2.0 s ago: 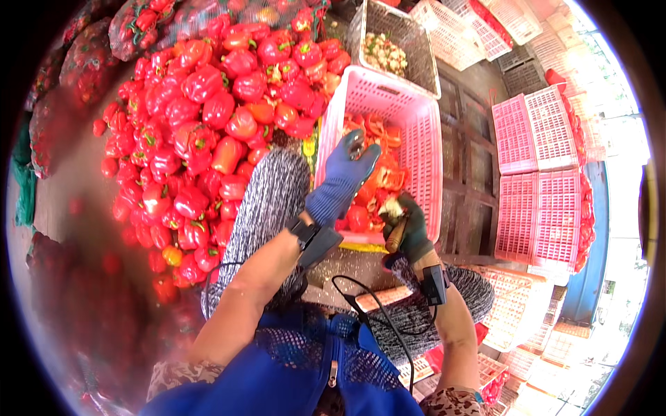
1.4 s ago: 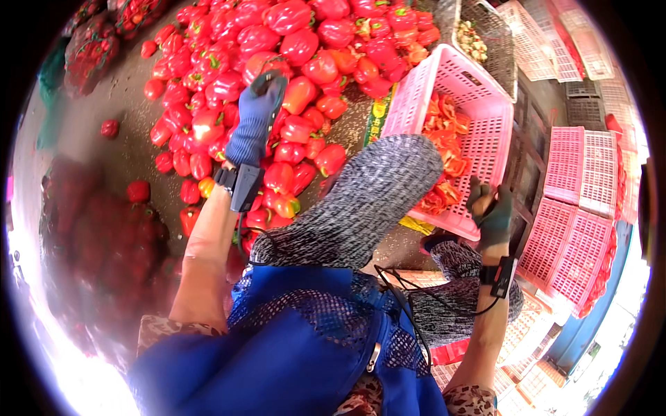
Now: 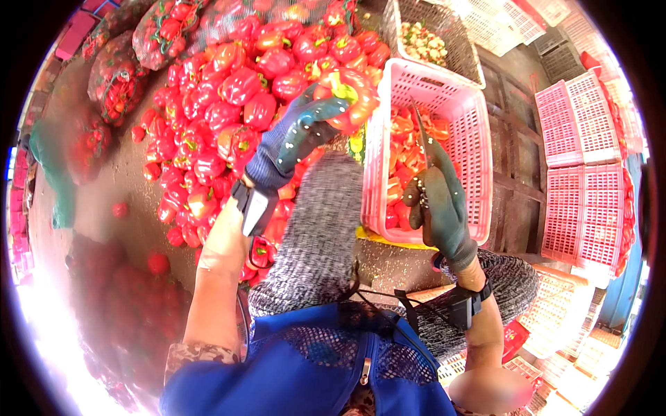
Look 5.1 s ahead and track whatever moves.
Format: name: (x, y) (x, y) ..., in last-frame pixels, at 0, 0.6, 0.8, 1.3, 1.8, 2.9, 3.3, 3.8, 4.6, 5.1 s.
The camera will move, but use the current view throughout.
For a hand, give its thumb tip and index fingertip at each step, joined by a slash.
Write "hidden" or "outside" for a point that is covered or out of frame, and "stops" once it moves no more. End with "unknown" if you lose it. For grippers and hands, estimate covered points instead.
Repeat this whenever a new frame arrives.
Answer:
wooden-handled knife: (424, 151) (457, 190) (449, 175) (461, 181) (453, 198) (447, 201) (436, 216) (498, 163) (461, 216) (467, 214)
red bell pepper: (349, 99) (461, 169) (443, 169) (427, 177) (450, 191) (430, 168) (412, 162) hidden hidden hidden
left hand: (320, 116)/(329, 98) (446, 174)/(442, 138) (422, 174)/(420, 143) (393, 170)/(400, 148) (424, 192)/(429, 164) (417, 171)/(411, 156) (416, 169)/(396, 150) (327, 101)/(324, 80) (280, 238)/(283, 230) (279, 238)/(271, 209)
right hand: (432, 174)/(423, 147) (463, 195)/(459, 169) (455, 185)/(445, 166) (463, 171)/(470, 163) (433, 207)/(434, 202) (447, 172)/(433, 178) (437, 184)/(432, 192) (507, 139)/(487, 131) (467, 192)/(451, 182) (475, 189)/(451, 182)

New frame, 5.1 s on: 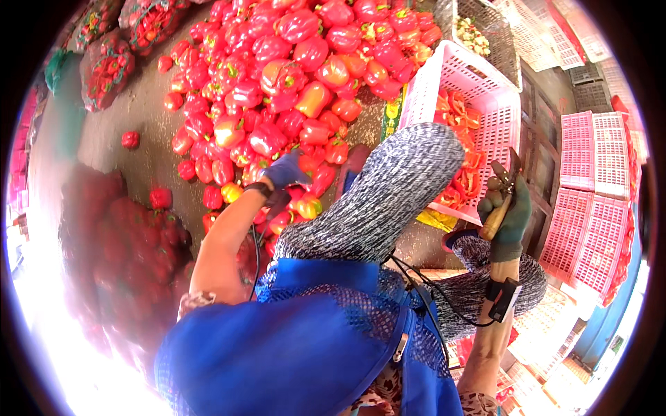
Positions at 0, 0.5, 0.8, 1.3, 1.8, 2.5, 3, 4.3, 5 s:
wooden-handled knife: (506, 196) (505, 147) (508, 162) (487, 151) (524, 157) (494, 155) (502, 172) (504, 183) (496, 181)
small red-orange bell pepper: (306, 164) (479, 107) (501, 141) (471, 138) (468, 128) (483, 149) (477, 130) hidden hidden
left hand: (307, 180)/(306, 151) (477, 131)/(480, 97) (499, 156)/(505, 137) (474, 154)/(475, 136) (474, 145)/(482, 113) (485, 127)/(490, 145) (492, 135)/(489, 133) (319, 145)/(299, 123) (327, 144)/(314, 117)
right hand: (518, 175)/(498, 164) (509, 162)/(506, 133) (508, 179)/(508, 150) (490, 157)/(485, 144) (519, 151)/(514, 143) (481, 155)/(483, 155) (498, 155)/(494, 155) (516, 165)/(502, 153) (510, 161)/(498, 145)

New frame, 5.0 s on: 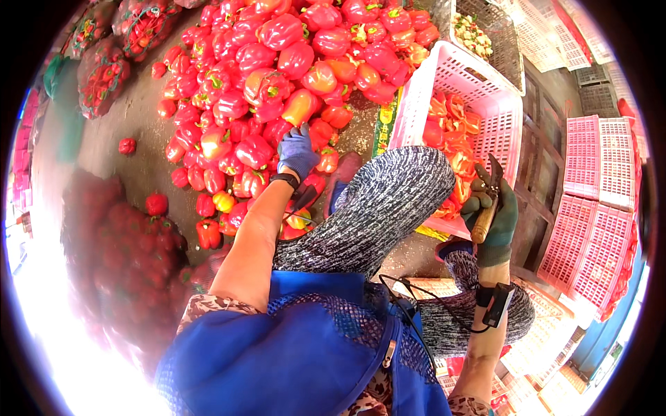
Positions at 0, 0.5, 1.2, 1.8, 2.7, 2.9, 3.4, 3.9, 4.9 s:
wooden-handled knife: (490, 199) (479, 178) (507, 178) (498, 175) (494, 184) (488, 172) (479, 170) (477, 180) (536, 149)
red bell pepper: (303, 135) (353, 81) (493, 135) (465, 121) (465, 160) (476, 155) (457, 143) (450, 142) hidden
left hand: (315, 154)/(302, 126) (332, 84)/(335, 69) (498, 150)/(486, 112) (457, 139)/(464, 101) (474, 163)/(471, 137) (470, 155)/(472, 136) (456, 152)/(454, 141) (466, 148)/(443, 135) (427, 73)/(421, 52)
right hand: (506, 178)/(493, 158) (494, 169)/(474, 145) (511, 191)/(511, 162) (490, 170)/(500, 163) (475, 185)/(474, 175) (470, 178)/(469, 167) (464, 168)/(462, 166) (469, 174)/(462, 173) (555, 132)/(542, 122)

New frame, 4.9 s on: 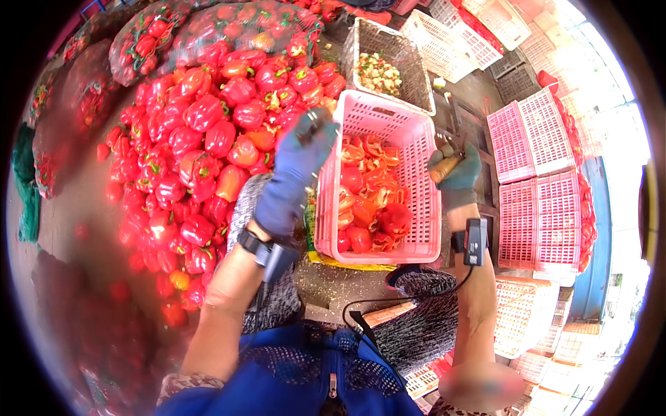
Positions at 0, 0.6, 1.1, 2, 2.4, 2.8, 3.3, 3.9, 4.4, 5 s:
wooden-handled knife: (448, 163) (426, 223) (417, 222) (409, 225) (423, 221) (400, 209) (393, 199) (418, 223) (412, 217) (409, 230)
red bell pepper with long stem: hidden (249, 200) (251, 198) (391, 188) (394, 191) (376, 187) (370, 184) (355, 194) (375, 201) (379, 228)
left hand: (326, 132)/(320, 113) (260, 219)/(258, 204) (255, 213)/(263, 201) (385, 218)/(409, 157) (403, 217)/(390, 176) (380, 198)/(373, 173) (373, 204)/(365, 170) (351, 193)/(380, 189) (377, 229)/(379, 175) (367, 237)/(377, 204)
right hand: (464, 140)/(449, 136) (432, 201)/(417, 190) (424, 203)/(401, 199) (422, 187)/(399, 191) (418, 210)/(410, 201) (408, 221)/(405, 194) (396, 213)/(393, 196) (430, 202)/(413, 210) (408, 227)/(395, 209) (395, 249)/(393, 236)

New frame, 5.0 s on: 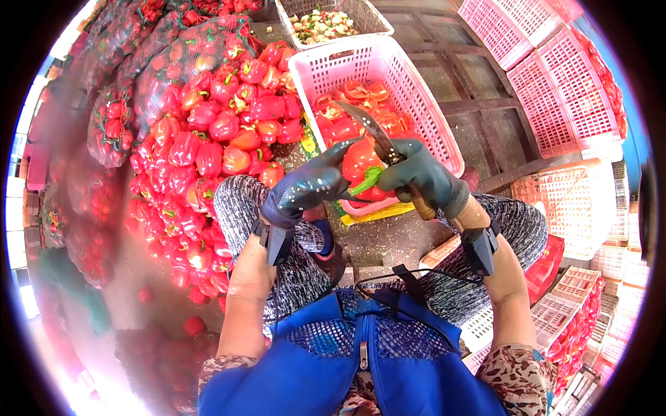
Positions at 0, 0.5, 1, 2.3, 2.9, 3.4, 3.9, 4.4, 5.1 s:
wooden-handled knife: (390, 154) (389, 156) (380, 148) (417, 72) (413, 138) (404, 153) (383, 140) (381, 140) (398, 145)
red bell pepper with long stem: (363, 166) (360, 142) (352, 135) hidden hidden hidden hidden hidden hidden
red-orange bell pepper with long stem: hidden hidden hidden hidden (268, 176) (273, 172) (274, 192) (347, 128) (359, 129)
left hand: (347, 181)/(355, 143) (372, 153)/(358, 126) (349, 136)/(361, 127) (276, 115)/(283, 97) (285, 194)/(286, 181) (285, 182)/(288, 174) (273, 190)/(260, 181) (287, 98)/(323, 103) (350, 137)/(347, 115)
right hand: (384, 181)/(378, 168) (376, 163)/(376, 156) (359, 155)/(368, 149) (413, 36)/(392, 44) (408, 115)/(387, 125) (402, 124)/(382, 137) (377, 116)/(361, 127) (367, 107)/(342, 107) (403, 119)/(381, 132)

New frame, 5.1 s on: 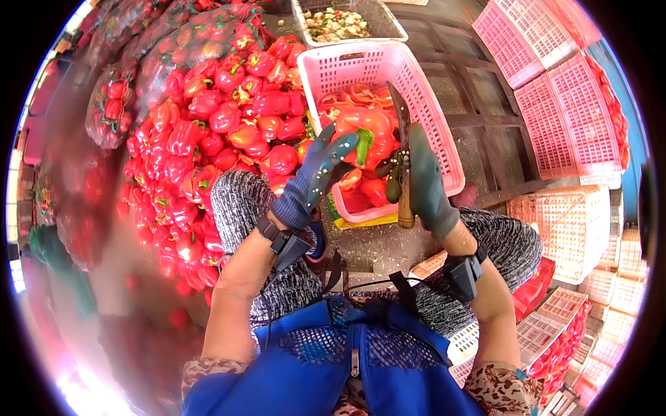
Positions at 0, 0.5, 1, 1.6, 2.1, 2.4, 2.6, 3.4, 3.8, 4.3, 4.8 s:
wooden-handled knife: (404, 156) (372, 134) (383, 170) (405, 111) (392, 148) (382, 143) (374, 139) (367, 150) (388, 154) (384, 170) (410, 173)
red-orange bell pepper with long stem: (364, 135) (343, 126) (352, 132) (340, 129) (359, 143) (355, 147) (357, 145) (363, 168) (367, 164) (358, 155) (371, 153)
left hand: (355, 143)/(354, 120) (332, 135)/(335, 121) (346, 133)/(344, 121) (343, 153)/(333, 124) (360, 153)/(358, 130) (362, 145)/(361, 132) (355, 138)/(368, 135) (366, 145)/(378, 144) (370, 152)/(380, 153) (358, 155)/(369, 150) (386, 154)/(365, 146)
right hand: (412, 131)/(387, 141) (376, 161)/(374, 140) (377, 127)/(371, 146) (387, 119)/(386, 115) (373, 165)/(366, 155) (363, 158)/(364, 161) (360, 153)/(364, 157) (368, 174)/(363, 149) (375, 164)/(369, 161) (360, 171)/(363, 159) (406, 134)/(397, 138)

